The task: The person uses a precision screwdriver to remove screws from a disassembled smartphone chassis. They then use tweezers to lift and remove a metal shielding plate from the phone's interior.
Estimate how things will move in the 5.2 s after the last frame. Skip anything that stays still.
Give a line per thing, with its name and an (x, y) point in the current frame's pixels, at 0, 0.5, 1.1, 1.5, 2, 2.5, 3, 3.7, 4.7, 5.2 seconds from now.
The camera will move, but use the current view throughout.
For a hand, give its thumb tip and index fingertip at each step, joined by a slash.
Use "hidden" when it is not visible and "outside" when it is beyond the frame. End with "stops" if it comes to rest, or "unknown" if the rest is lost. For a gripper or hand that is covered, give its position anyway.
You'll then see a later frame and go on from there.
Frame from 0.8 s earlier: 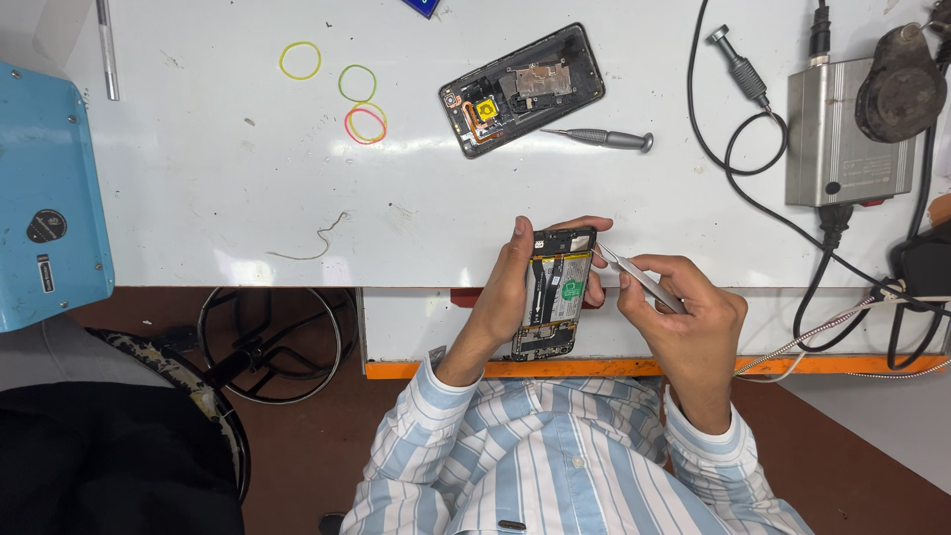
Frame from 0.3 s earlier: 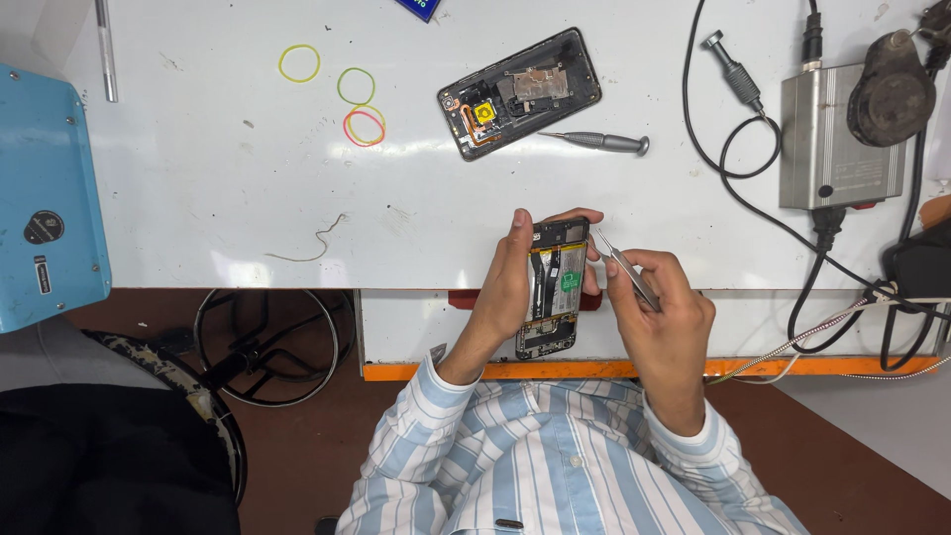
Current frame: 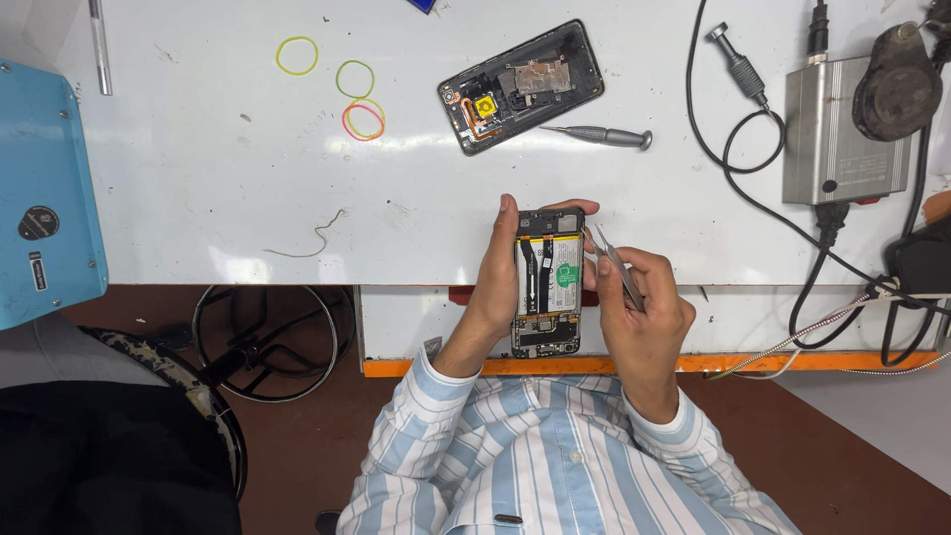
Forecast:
opened smartphone chassis with battery: (548, 282) (554, 281) (556, 281) (565, 278) (562, 276) (561, 272) (560, 271) (559, 277) (550, 259) (552, 260)
metal tweezers: (621, 272) (634, 271) (631, 271) (635, 264) (627, 249) (612, 259) (620, 262) (629, 228) (597, 257) (615, 244)
left hand: (504, 197)/(594, 206) (519, 201)/(603, 210) (525, 206)/(603, 212) (541, 220)/(603, 210) (536, 214)/(596, 207) (519, 197)/(591, 195) (523, 203)/(594, 196) (537, 213)/(597, 207) (509, 192)/(575, 175) (501, 190)/(572, 181)
right hand: (605, 259)/(617, 257) (614, 259)/(624, 253) (607, 261)/(618, 254) (612, 258)/(619, 252) (606, 244)/(613, 243) (594, 247)/(602, 244) (602, 249)/(608, 242) (606, 232)/(610, 231) (581, 241)/(585, 238) (606, 241)/(606, 232)

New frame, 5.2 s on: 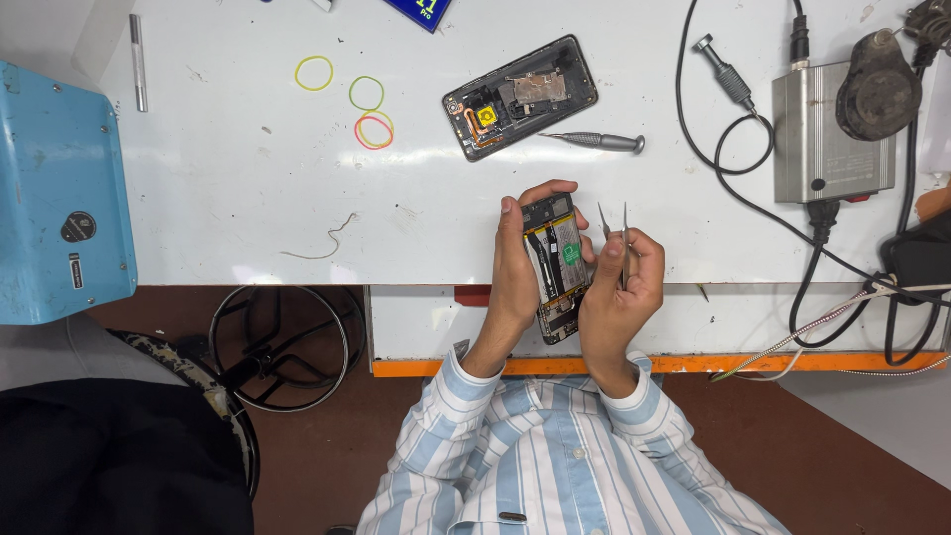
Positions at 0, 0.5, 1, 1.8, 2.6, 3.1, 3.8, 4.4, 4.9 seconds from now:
opened smartphone chassis with battery: (557, 266) (555, 270) (553, 270) (560, 260) (557, 256) (565, 247) (576, 241) (599, 247) (598, 255)
metal tweezers: (620, 250) (621, 264) (584, 277) (575, 287) (561, 281) (589, 273) (594, 270) (635, 257) (684, 250)
left hand: (506, 198)/(576, 189) (500, 206)/(583, 196) (501, 213)/(584, 197) (504, 231)/(581, 201) (502, 225)/(566, 195) (512, 214)/(572, 184) (525, 208)/(584, 179) (550, 200)/(599, 172) (559, 196)/(613, 171)
right hand: (610, 247)/(611, 238) (607, 263)/(611, 247) (566, 275)/(565, 258) (555, 285)/(559, 266) (545, 280)/(546, 261) (577, 268)/(573, 246) (581, 265)/(578, 246) (627, 251)/(616, 233) (674, 242)/(675, 223)

